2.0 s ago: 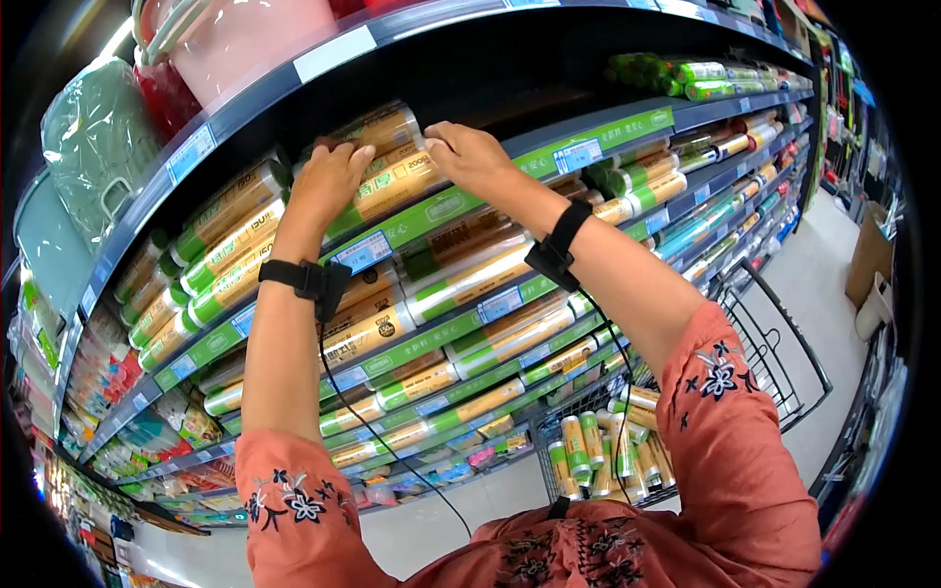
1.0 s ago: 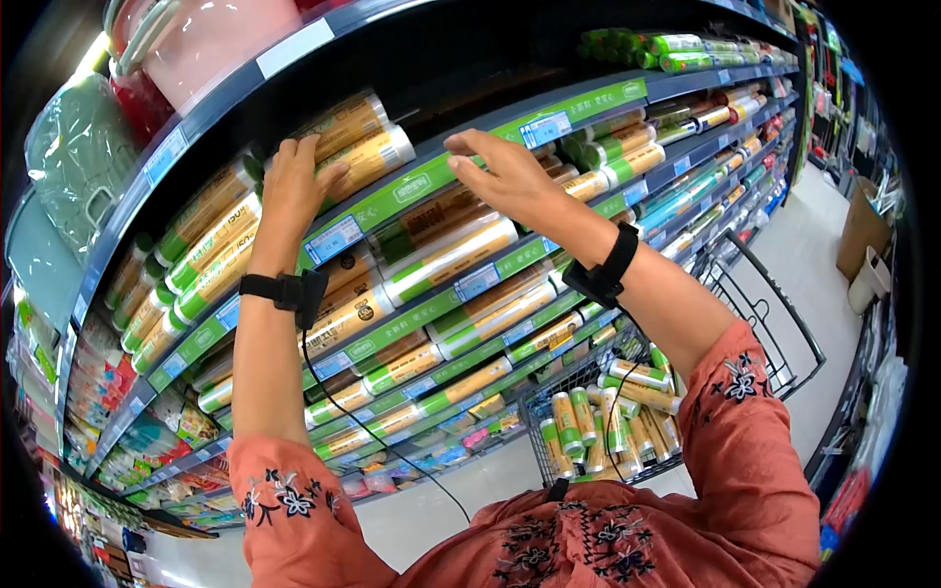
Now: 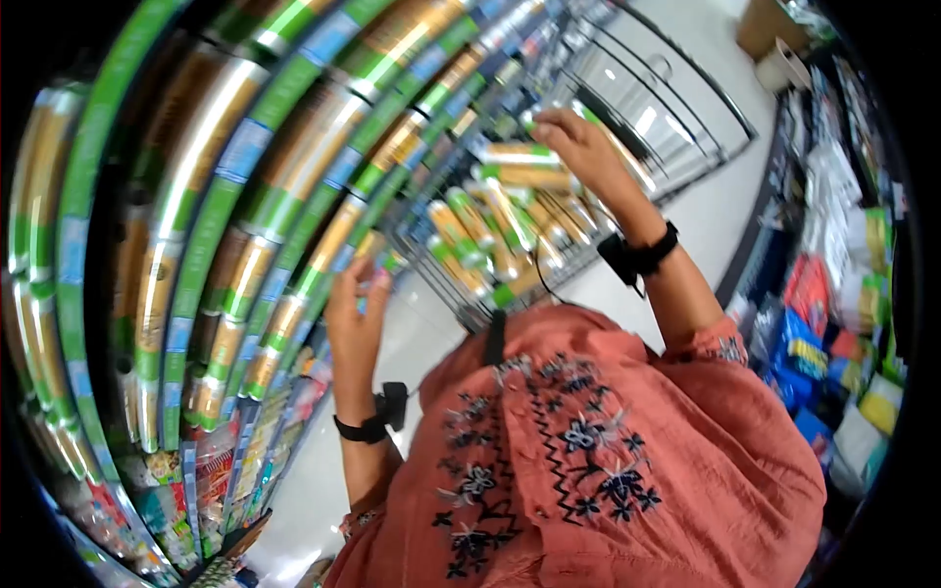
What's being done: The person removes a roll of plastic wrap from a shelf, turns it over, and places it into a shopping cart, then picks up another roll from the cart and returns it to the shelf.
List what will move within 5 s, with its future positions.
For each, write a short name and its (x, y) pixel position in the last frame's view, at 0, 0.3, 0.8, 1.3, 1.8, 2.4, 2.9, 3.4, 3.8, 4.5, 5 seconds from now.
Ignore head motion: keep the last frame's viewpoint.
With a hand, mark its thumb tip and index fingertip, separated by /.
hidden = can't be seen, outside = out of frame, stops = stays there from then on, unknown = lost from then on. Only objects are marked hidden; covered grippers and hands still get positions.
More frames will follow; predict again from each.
green and yellow plastic bag roll: (519, 153) (519, 153) (519, 153) (514, 152) (518, 154) (495, 193) (441, 285) (381, 267) (317, 278) (216, 277) (129, 271)
left hand: (383, 280)/(369, 260) (413, 281)/(400, 260) (408, 294)/(392, 277) (406, 299)/(390, 288) (419, 293)/(405, 281) (425, 263)/(398, 251) (377, 298)/(376, 275) (311, 302)/(323, 275) (254, 333)/(255, 289) (172, 358)/(179, 312) (113, 386)/(94, 339)
right hand: (542, 130)/(536, 126) (565, 171)/(565, 165) (552, 167)/(559, 153) (546, 155)/(547, 147) (537, 155)/(540, 150) (527, 192)/(525, 193) (502, 271)/(489, 273) (459, 243)/(446, 209) (398, 221)/(397, 210) (270, 228)/(268, 150) (137, 160)/(169, 125)

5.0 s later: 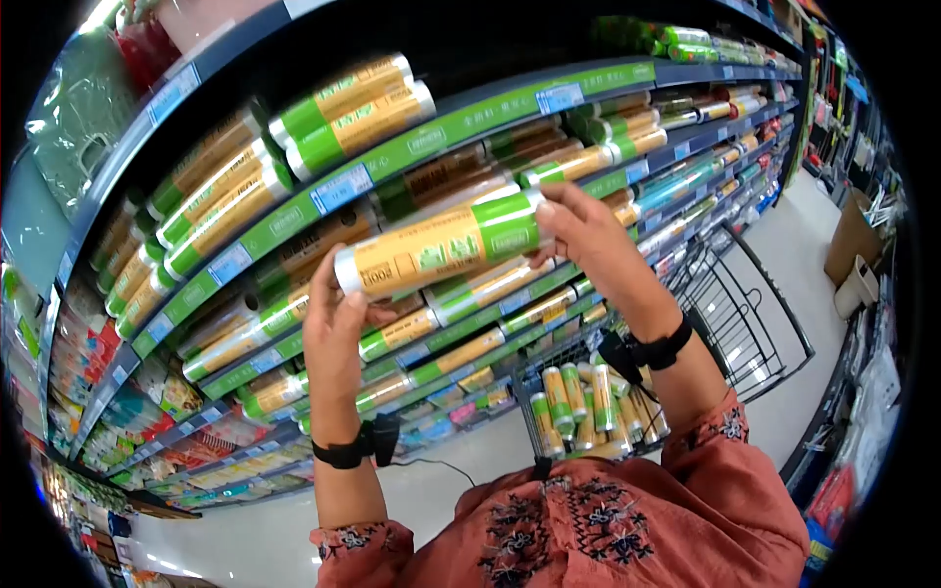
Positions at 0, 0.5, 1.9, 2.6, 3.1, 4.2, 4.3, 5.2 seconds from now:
green and yellow plastic bag roll: (441, 245) (420, 241) (402, 274) (424, 257) (436, 268) (370, 148) (355, 132) (331, 58)
left hand: (357, 290)/(344, 252) (334, 284)/(324, 255) (299, 270)/(319, 249) (415, 300)/(414, 269) (422, 331)/(400, 274) (283, 206)/(274, 179) (274, 186)/(262, 160) (314, 147)/(300, 131)
right hand: (543, 205)/(527, 198) (517, 214)/(505, 184) (493, 282)/(482, 276) (428, 350)/(442, 321) (421, 370)/(427, 322) (461, 114)/(455, 96) (449, 98)/(443, 82) (439, 56)/(439, 43)

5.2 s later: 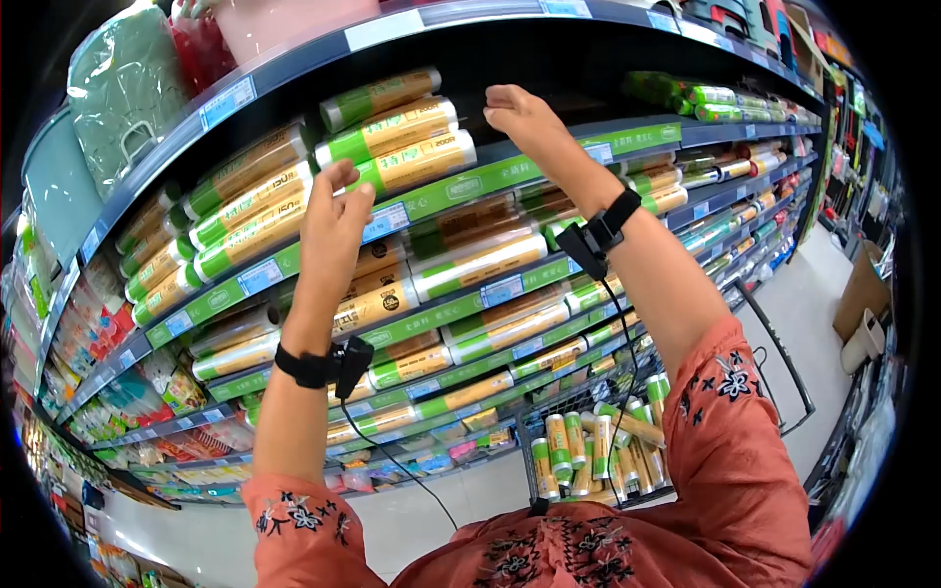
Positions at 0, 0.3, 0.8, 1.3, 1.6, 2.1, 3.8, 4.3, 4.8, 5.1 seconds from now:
green and yellow plastic bag roll: (381, 98) (381, 98) (398, 85) (417, 81) (417, 81) (417, 81) (373, 97) (372, 106) hidden hidden
left hand: (363, 182)/(349, 163) (367, 142)/(362, 131) (399, 90)/(376, 101) (419, 148)/(404, 132) (397, 143)/(382, 130) (381, 212)/(377, 186) (379, 220)/(377, 190) (378, 220)/(376, 191) (489, 376)/(491, 366) (522, 418)/(520, 409)
right hand: (487, 110)/(486, 94) (533, 155)/(524, 139) (638, 273)/(626, 254) (629, 303)/(617, 288) (590, 212)/(577, 193) (443, 82)/(460, 73) (422, 70)/(413, 72) (443, 83)/(436, 73) (608, 274)/(603, 263) (626, 414)/(628, 417)

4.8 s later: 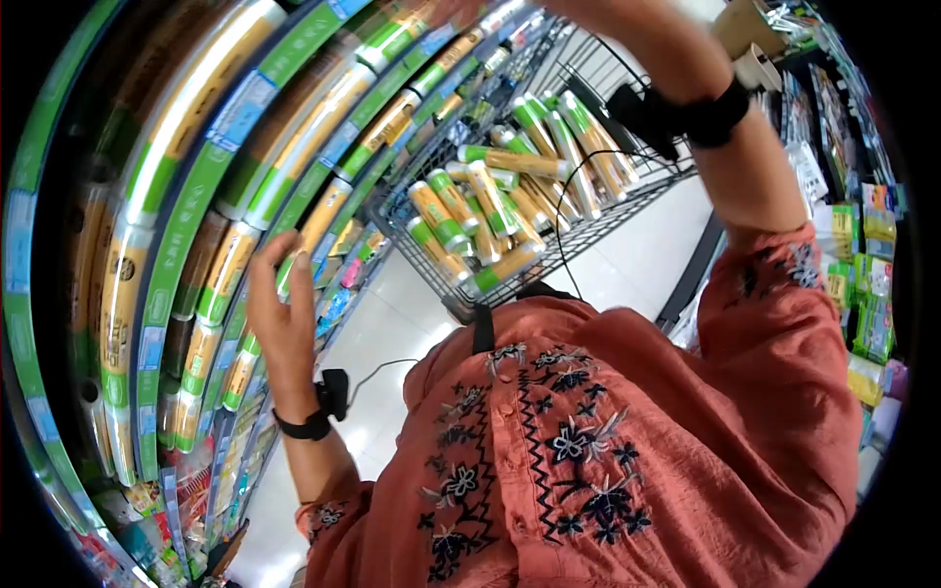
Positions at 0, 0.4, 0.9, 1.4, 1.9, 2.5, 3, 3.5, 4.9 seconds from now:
green and yellow plastic bag roll: (491, 197) (491, 197) (487, 199) (485, 195) (495, 176) (396, 244) (337, 288) (343, 285) (395, 237)
left hand: (296, 259)/(290, 237) (383, 265)/(372, 250) (423, 278)/(413, 271) (427, 274)/(417, 269) (396, 235)/(386, 224) (317, 301)/(301, 264) (268, 375)/(235, 328) (272, 374)/(248, 328) (388, 345)/(348, 298)
right hand: outside (517, 169)/(518, 169) (486, 216)/(500, 210) (478, 199)/(489, 210) (550, 172)/(531, 175) (485, 224)/(452, 193) (428, 254)/(390, 212) (427, 236)/(404, 211) (403, 244)/(380, 228)

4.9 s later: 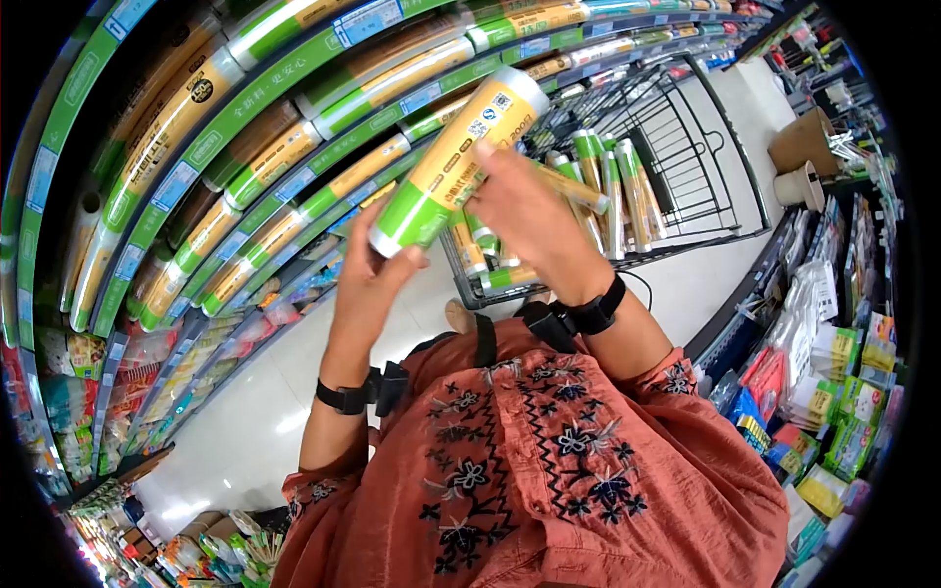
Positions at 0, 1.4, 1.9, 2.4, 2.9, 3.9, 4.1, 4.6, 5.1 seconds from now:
green and yellow plastic bag roll: (459, 162) (352, 177) (323, 176) (279, 136) (252, 99) hidden hidden hidden hidden
left hand: (417, 247)/(393, 199) (272, 241)/(259, 182) (246, 247)/(230, 183) (202, 237)/(177, 156) (154, 219)/(140, 135) unknown
right hand: (479, 143)/(457, 138) (496, 132)/(466, 87) (484, 123)/(450, 70) (486, 63)/(443, 12) outside unknown

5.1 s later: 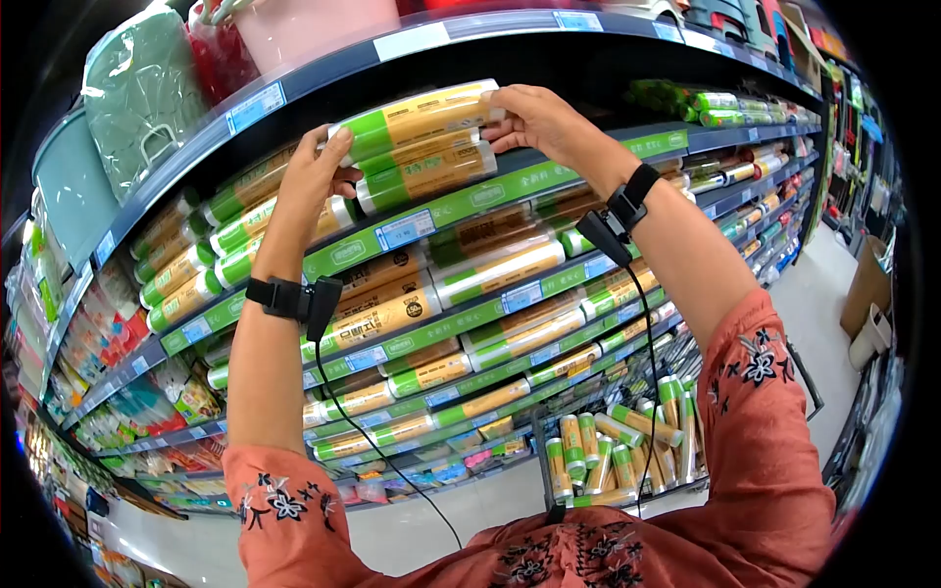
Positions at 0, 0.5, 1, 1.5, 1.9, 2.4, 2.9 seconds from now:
green and yellow plastic bag roll: (413, 119) (415, 114) (413, 113) (403, 105) (402, 105) (401, 112) (431, 130)
left hand: (343, 129)/(346, 133) (342, 130)/(354, 128) (341, 125)/(351, 131) (339, 115)/(345, 135) (342, 116)/(336, 144) (356, 139)/(331, 134) (482, 304)/(473, 281)
right hand: (490, 89)/(482, 109) (486, 79)/(484, 109) (491, 82)/(479, 101) (470, 74)/(473, 85) (459, 71)/(466, 87) (456, 101)/(465, 97) (583, 215)/(568, 209)

